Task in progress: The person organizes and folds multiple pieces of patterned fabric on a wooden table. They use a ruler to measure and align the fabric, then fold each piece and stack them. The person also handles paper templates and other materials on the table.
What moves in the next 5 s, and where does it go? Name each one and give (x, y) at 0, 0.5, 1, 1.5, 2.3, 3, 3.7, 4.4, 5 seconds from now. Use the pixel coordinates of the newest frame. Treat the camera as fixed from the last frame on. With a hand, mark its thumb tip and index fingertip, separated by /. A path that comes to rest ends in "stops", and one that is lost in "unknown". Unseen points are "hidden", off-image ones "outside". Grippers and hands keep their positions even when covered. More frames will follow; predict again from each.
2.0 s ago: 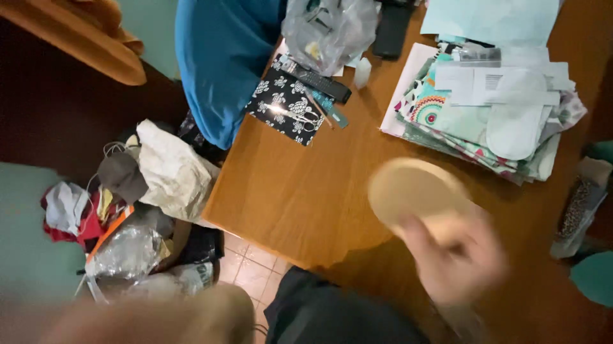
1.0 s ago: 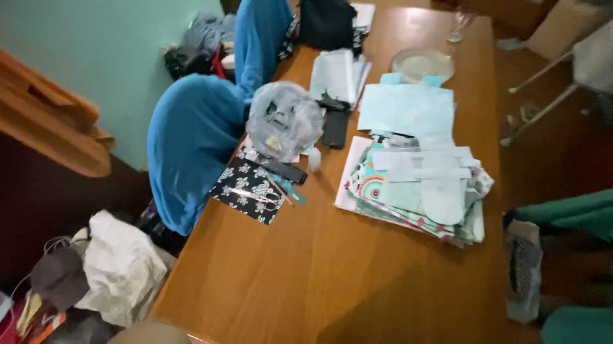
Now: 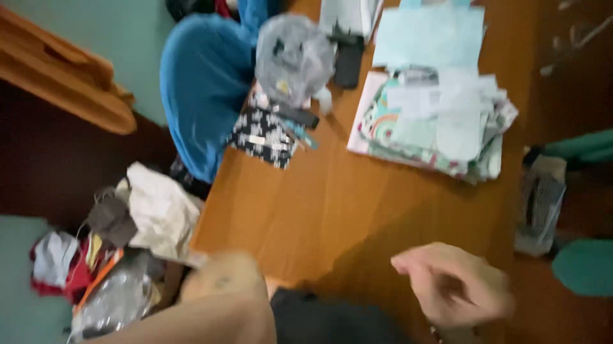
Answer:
stack of assorted patterned fabrics: (426, 129) (426, 129) (426, 129) (426, 129) (426, 129) (419, 141) (368, 230) (334, 242) (334, 242)
oval paper template with paper strip: (460, 119) (460, 119) (460, 119) (460, 119) (460, 119) (448, 138) (392, 236) (357, 242) (355, 249)
folded printed paper template with tabs: (441, 96) (441, 96) (441, 96) (441, 96) (441, 96) (434, 111) (375, 200) (342, 207) (341, 212)
left hand: (294, 329)/(263, 313) (394, 252)/(402, 242) (407, 173)/(412, 160) (406, 175)/(405, 154) (363, 166)/(371, 179) (369, 156)/(359, 164) (314, 258)/(314, 269) (301, 260)/(299, 262) (316, 246)/(316, 204)
right hand: (419, 255)/(406, 262) (429, 196)/(429, 189) (440, 169)/(440, 162) (462, 166)/(467, 161) (464, 187)/(466, 190) (463, 182)/(465, 187) (417, 291)/(416, 294) (378, 241)/(387, 217) (365, 243)/(378, 235)

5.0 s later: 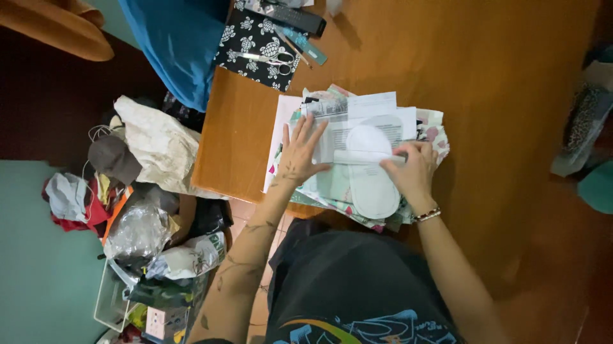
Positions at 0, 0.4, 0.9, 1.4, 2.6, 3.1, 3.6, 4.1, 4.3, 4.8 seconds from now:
oval paper template with paper strip: (372, 170) (417, 157) (452, 164) (386, 166) (389, 152) (385, 157) (381, 155) (389, 140) (404, 96) (406, 30)
folded printed paper template with tabs: (356, 129) (357, 129) (369, 138) (358, 140) (394, 147) (386, 150) (383, 153) (390, 133) (406, 89) (403, 36)
left hand: (328, 167)/(327, 121) (328, 160)/(333, 129) (324, 124)/(327, 120) (300, 158)/(304, 160) (379, 149)/(353, 135) (377, 158)/(368, 148) (375, 159)/(368, 153) (377, 140)/(369, 134) (388, 104)/(377, 93) (332, 136)/(326, 123)
right hand: (382, 163)/(397, 154) (434, 163)/(444, 156) (465, 173)/(472, 173) (410, 162)/(417, 156) (412, 144)/(422, 138) (400, 159)/(412, 148) (383, 172)/(389, 174) (410, 153)/(436, 137) (407, 131)/(421, 115) (409, 54)/(420, 48)

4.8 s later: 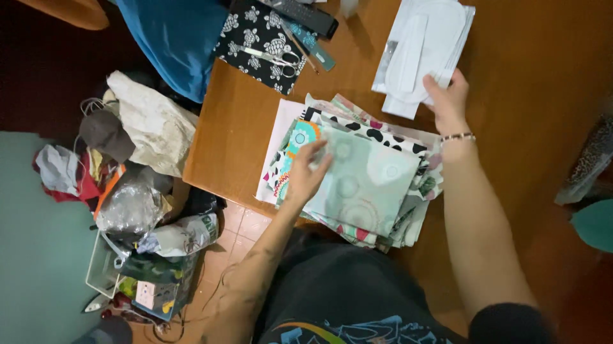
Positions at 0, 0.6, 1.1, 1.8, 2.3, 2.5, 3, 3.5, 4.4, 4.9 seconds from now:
stack of assorted patterned fabrics: (351, 172) (351, 172) (351, 172) (355, 173) (356, 177) (356, 175) (356, 175) (356, 175) (356, 175) (328, 182)
left hand: (333, 157)/(327, 141) (330, 219)/(336, 197) (341, 221)/(362, 191) (317, 162)/(315, 174) (347, 241)/(351, 206) (342, 239)/(357, 203) (338, 236)/(360, 198) (339, 226)/(359, 196) (346, 235)/(351, 203) (322, 246)/(317, 204)
right hand: (425, 75)/(438, 68) (385, 199)/(390, 189) (421, 221)/(424, 218) (380, 241)/(380, 241) (370, 240)/(372, 241) (372, 237)/(376, 247) (388, 229)/(387, 236) (420, 220)/(413, 221) (411, 205)/(433, 200) (343, 204)/(377, 192)

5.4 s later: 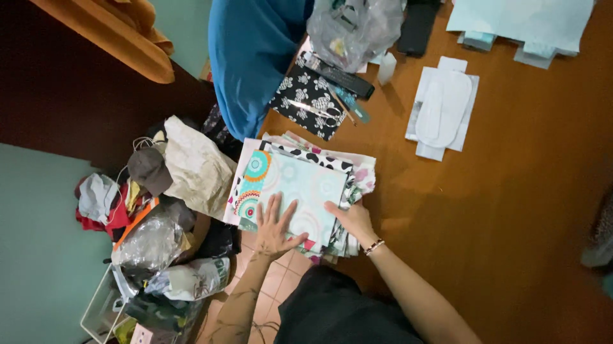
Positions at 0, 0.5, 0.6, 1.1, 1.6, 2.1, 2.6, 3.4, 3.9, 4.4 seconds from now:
stack of assorted patterned fabrics: (300, 196) (285, 189) (283, 177) stops
small translucent plastic container: (386, 68) (386, 68) (386, 68) (386, 68) (386, 68) (386, 68) (386, 68) (395, 68) (402, 92) (390, 95)
light blue leaf-print fabric rectangle: (519, 19) (519, 19) (519, 19) (519, 19) (517, 3) (520, 21) (524, 30) stops
stack of turquoise fabric cutouts with tabs: (508, 43) (508, 43) (508, 43) (508, 43) (503, 43) (496, 63) (507, 69) stops
left hand: (309, 235)/(296, 201) (304, 205)/(296, 176) (332, 199)/(328, 167) (466, 126)/(468, 108) (467, 108)/(477, 77) (443, 120)/(457, 91) (430, 109)/(425, 92) (395, 92)/(390, 80) (385, 128)/(382, 111) (379, 129)/(379, 109)
right hand: (319, 200)/(344, 213) (351, 185)/(351, 191) (393, 168)/(391, 170) (535, 85)/(547, 91) (536, 35)/(583, 25) (539, 58)/(562, 60) (429, 61)/(430, 55) (386, 74)/(384, 74) (401, 79)/(405, 80) (397, 90)/(402, 93)

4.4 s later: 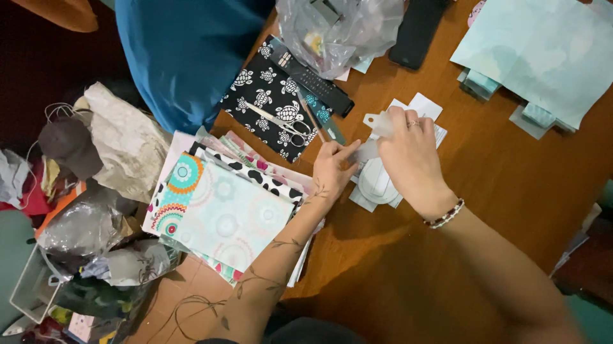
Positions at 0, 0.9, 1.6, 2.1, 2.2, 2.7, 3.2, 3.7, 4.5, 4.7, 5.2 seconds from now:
small translucent plastic container: (374, 135) (376, 147) (373, 110) (377, 79) (377, 79) (377, 79) (377, 79) (377, 79) hidden hidden hidden
light blue leaf-print fabric rectangle: (536, 55) (536, 55) (536, 55) (536, 55) (542, 54) (555, 56) (463, 271) (398, 323) (404, 305) (422, 308) (438, 319)
stack of turquoise fabric cutouts with tabs: (508, 101) (508, 101) (508, 101) (508, 101) (505, 98) (497, 102) (459, 268) (396, 322) (414, 319) (432, 325) (453, 340)
left hand: (355, 165)/(359, 143) (365, 165)/(368, 144) (381, 120)/(380, 102) (388, 103)/(370, 74) (400, 133)/(385, 110) (417, 182)/(421, 159) (421, 218)/(427, 196) (362, 308)/(364, 280) (363, 327)/(338, 309) outside/(358, 332) outside
right hand: (385, 142)/(390, 147) (370, 154)/(375, 127) (420, 141)/(438, 113) (573, 102)/(603, 125) (562, 91)/outside (548, 112)/(563, 107) (483, 322)/(492, 313) outside (468, 329)/(477, 316) (484, 303)/(492, 293) (502, 304)/(511, 302)

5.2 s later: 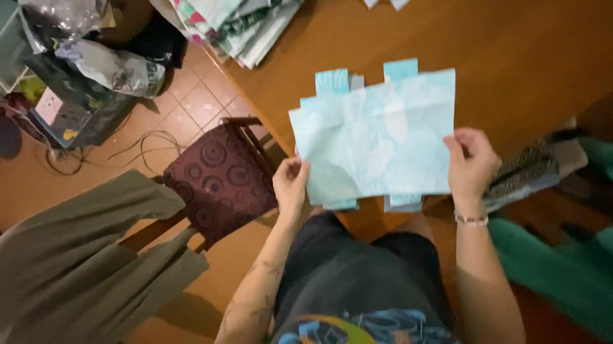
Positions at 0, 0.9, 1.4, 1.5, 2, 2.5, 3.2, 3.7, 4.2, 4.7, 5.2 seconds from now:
light blue leaf-print fabric rectangle: (375, 137) (567, 51) (426, 116) (434, 120) (414, 125) (522, 66) (530, 58) (533, 57) (530, 57) (524, 58) (537, 53)
left hand: (308, 162)/(303, 161) (497, 147)/(480, 129) (409, 134)/(397, 135) (383, 148)/(371, 147) (381, 149)/(365, 151) (451, 105)/(441, 106) (456, 92)/(445, 87) (460, 81)/(449, 86) (456, 86)/(446, 88) (487, 110)/(489, 85) (487, 124)/(488, 96)
right hand: (445, 136)/(454, 133) outside (540, 154)/(531, 145) (544, 125)/(540, 119) (483, 87)/(483, 74) (610, 43)/outside outside outside outside outside outside

